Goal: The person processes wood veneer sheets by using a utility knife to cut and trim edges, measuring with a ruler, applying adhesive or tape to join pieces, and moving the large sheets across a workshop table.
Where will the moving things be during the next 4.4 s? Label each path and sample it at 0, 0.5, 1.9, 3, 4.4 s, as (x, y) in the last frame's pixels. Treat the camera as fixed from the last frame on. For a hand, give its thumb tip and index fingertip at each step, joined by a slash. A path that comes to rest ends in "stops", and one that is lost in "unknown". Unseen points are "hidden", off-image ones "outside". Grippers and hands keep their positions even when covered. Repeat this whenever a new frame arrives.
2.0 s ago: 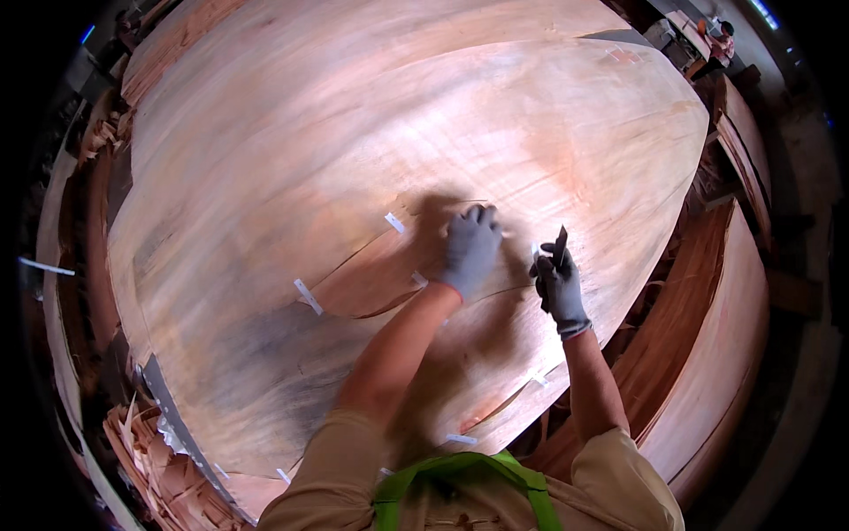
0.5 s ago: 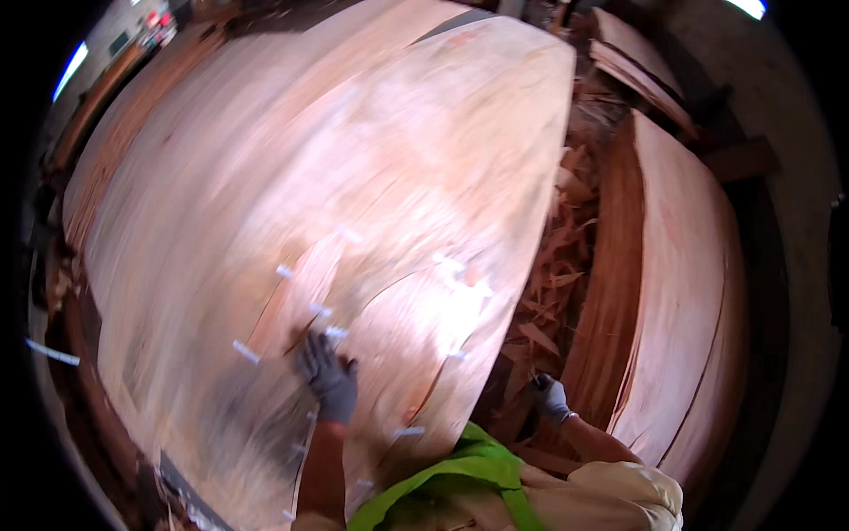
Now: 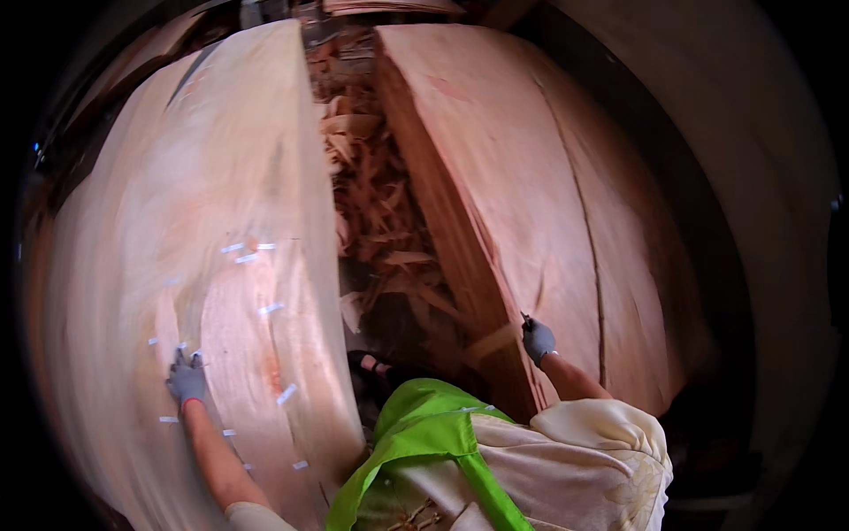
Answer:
utility knife: (527, 320) hidden (586, 403) outside outside
long bamboo stick: (588, 226) (599, 274) (572, 291) (303, 513) (236, 500)
taped, patched veneer sheet: (219, 252) (219, 252) (219, 252) (219, 252) (191, 478)
left hand: (197, 357)/(179, 350) (427, 403)/(421, 380) (481, 520)/(472, 514) outside (160, 510)/(165, 511)
right hand: (527, 325)/(527, 327) (597, 416)/(605, 416) (575, 403)/(578, 412) outside outside

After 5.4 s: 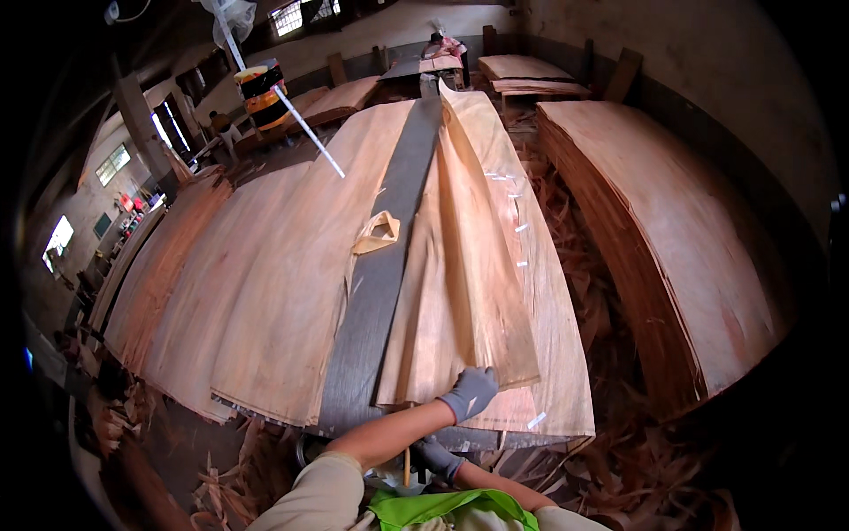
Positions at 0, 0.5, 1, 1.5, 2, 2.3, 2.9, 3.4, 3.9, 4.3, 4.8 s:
utility knife: hidden hidden (462, 402) (600, 389) (738, 346) (801, 344) (826, 296) (820, 280) (808, 269) (799, 271) (793, 279)
long bamboo stick: (407, 465) (400, 471) (480, 434) (575, 370) (728, 446) (782, 441) hidden (823, 330) hidden hidden hidden
taped, patched veneer sheet: (484, 252) (486, 277) (504, 277) (543, 255) (615, 263) (654, 275) (689, 248) (707, 236) (706, 229) (696, 228) (699, 241)
left hand: (485, 386)/(483, 384) (461, 436)/(460, 428) (443, 481)/(450, 476) (470, 489)/(473, 481) (554, 479)/(550, 476) (582, 455)/(579, 456) (615, 403)/(616, 397) (655, 364)/(647, 357) (703, 341)/(691, 337) (693, 346)/(681, 346) (697, 354)/(687, 354)
right hand: (406, 437)/(402, 441) (405, 454)/(401, 450) (448, 405)/(450, 408) (558, 367)/(563, 368) (724, 354)/(720, 361) (792, 346)/(783, 354) (822, 292)/(817, 299) (815, 279)/(810, 282) (803, 270)/(802, 273) (795, 275)/(794, 275) (790, 282)/(790, 282)

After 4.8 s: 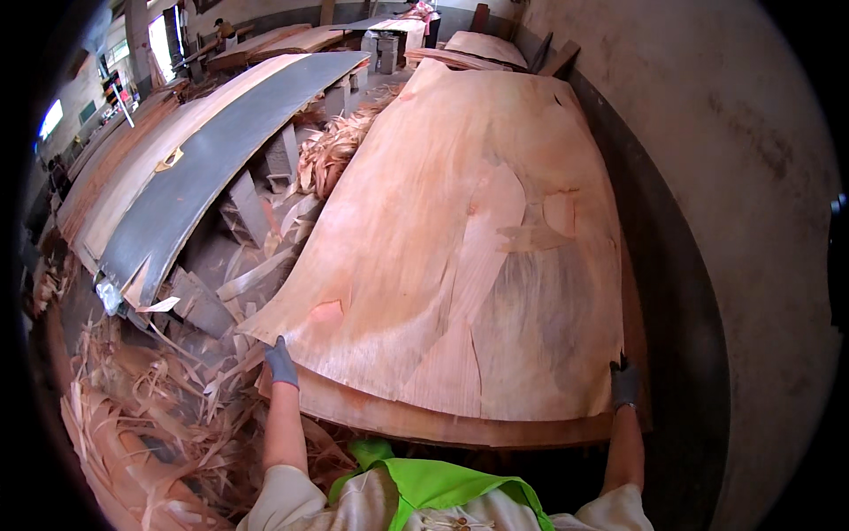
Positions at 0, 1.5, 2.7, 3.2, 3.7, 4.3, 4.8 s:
utility knife: (622, 361) (606, 385) (589, 433) (587, 434) hidden hidden hidden
long bamboo stick: hidden hidden (579, 461) (577, 461) (588, 465) (623, 469) (637, 341)
taped, patched veneer sheet: (478, 239) (455, 290) (484, 334) (477, 336) (504, 278) (499, 269) (499, 269)
small veneer scrap: (533, 239) (533, 239) (533, 239) (533, 239) (533, 239) (533, 239) (602, 251)
left hand: (278, 337)/(272, 330) (287, 384)/(284, 382) (244, 383)/(249, 389) (258, 372)/(245, 372) (456, 413)/(456, 391) (457, 407)/(455, 388) (524, 299)/(524, 275)
right hand: (610, 363)/(616, 363) (601, 390)/(605, 385) (579, 439)/(586, 435) (578, 438)/(587, 431) (581, 489)/(580, 493) (612, 530)/outside (606, 530)/outside

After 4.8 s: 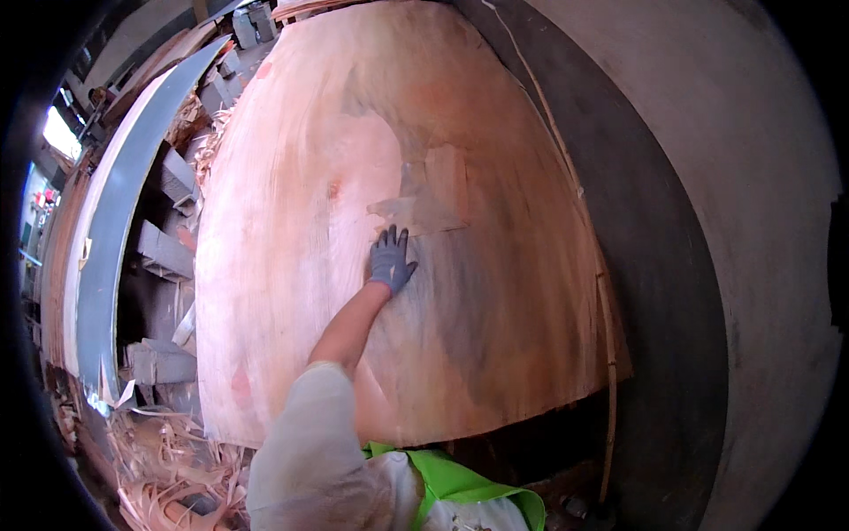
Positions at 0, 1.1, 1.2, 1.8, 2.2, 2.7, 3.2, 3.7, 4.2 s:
long bamboo stick: (596, 259) (513, 288) (517, 298) (539, 365) (326, 337) (501, 351) (548, 370) (480, 338) (413, 339)
small veneer scrap: (414, 215) (279, 348) (264, 355) (215, 404) (222, 429) hidden hidden hidden hidden
left hand: (413, 257)/(404, 228) (250, 367)/(251, 362) (239, 377)/(239, 372) (228, 425)/(227, 425) (211, 446)/(210, 446) (233, 467)/(231, 466) (234, 474)/(233, 473) (235, 489)/(235, 489) (222, 485)/(221, 485)
right hand: (592, 498)/(596, 498) (492, 507)/(499, 502) (493, 515)/(501, 509) outside outside outside outside (490, 508)/(499, 498) (501, 524)/(514, 517)

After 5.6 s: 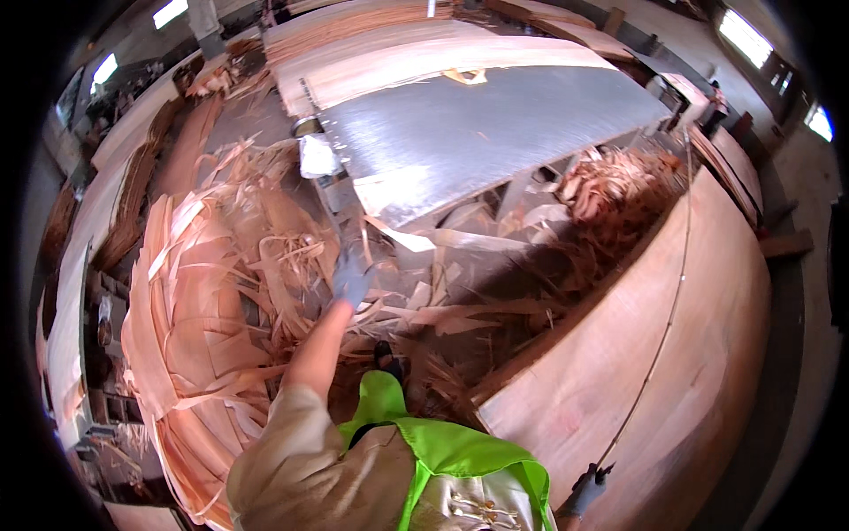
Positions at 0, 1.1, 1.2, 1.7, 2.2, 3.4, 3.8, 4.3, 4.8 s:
utility knife: (604, 471) (399, 142) (382, 133) (339, 117) (346, 107) (346, 97) (345, 85) (352, 38) hidden
long bamboo stick: (677, 299) (411, 93) (400, 89) (348, 80) (323, 74) (354, 56) (368, 50) (376, 45) (293, 96)
veneer sheet with holes: (438, 56) (438, 56) (438, 56) (438, 56) (410, 90) (405, 85) (402, 83) (408, 82) (423, 88)
left hand: (375, 267)/(355, 243) (289, 210)/(291, 211) (296, 177)/(301, 173) (271, 142)/(276, 139) (248, 124)/(253, 122) (291, 86)/(292, 88) (302, 84)/(307, 85) (319, 80)/(325, 80) (307, 91)/(308, 93)
right hand: (596, 464)/(594, 472) (392, 138)/(390, 143) (371, 133)/(368, 138) (329, 121)/(327, 125) (342, 105)/(339, 113) (339, 99)/(342, 103) (338, 87)/(339, 92) (345, 41)/(348, 46) (333, 49)/(335, 52)

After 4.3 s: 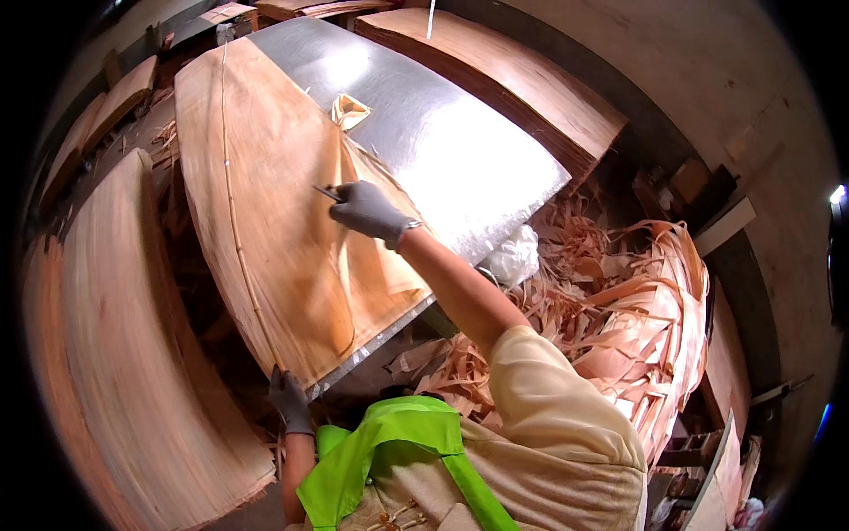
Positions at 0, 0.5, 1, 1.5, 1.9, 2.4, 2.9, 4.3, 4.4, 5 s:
utility knife: (328, 194) hidden hidden hidden hidden (364, 351) (343, 339) (255, 144) (316, 122) (534, 125)
long bamboo stick: (235, 226) (358, 412) (367, 388) (361, 393) (383, 406) (379, 400) (376, 393) (365, 340) (430, 330) (573, 230)
veneer sheet with holes: (292, 212) (250, 216) (212, 267) (213, 226) (207, 220) (194, 214) (209, 234) (158, 234) (162, 227) (262, 162)
left hand: (287, 374)/(281, 363) (337, 385)/(340, 382) (358, 382)/(358, 382) (243, 307)/(230, 307) (227, 286)/(229, 285) (210, 287)/(212, 285) (226, 310)/(212, 303) (280, 415)/(298, 423) (284, 420)/(307, 428) (275, 367)/(311, 355)
right hand: (335, 210)/(342, 211) (199, 349)/(205, 347) (280, 326)/(286, 315) (332, 367)/(349, 355) (352, 379)/(359, 363) (356, 368)/(353, 352) (333, 350)/(333, 351) (253, 208)/(276, 197) (300, 190)/(327, 178) (508, 148)/(511, 149)

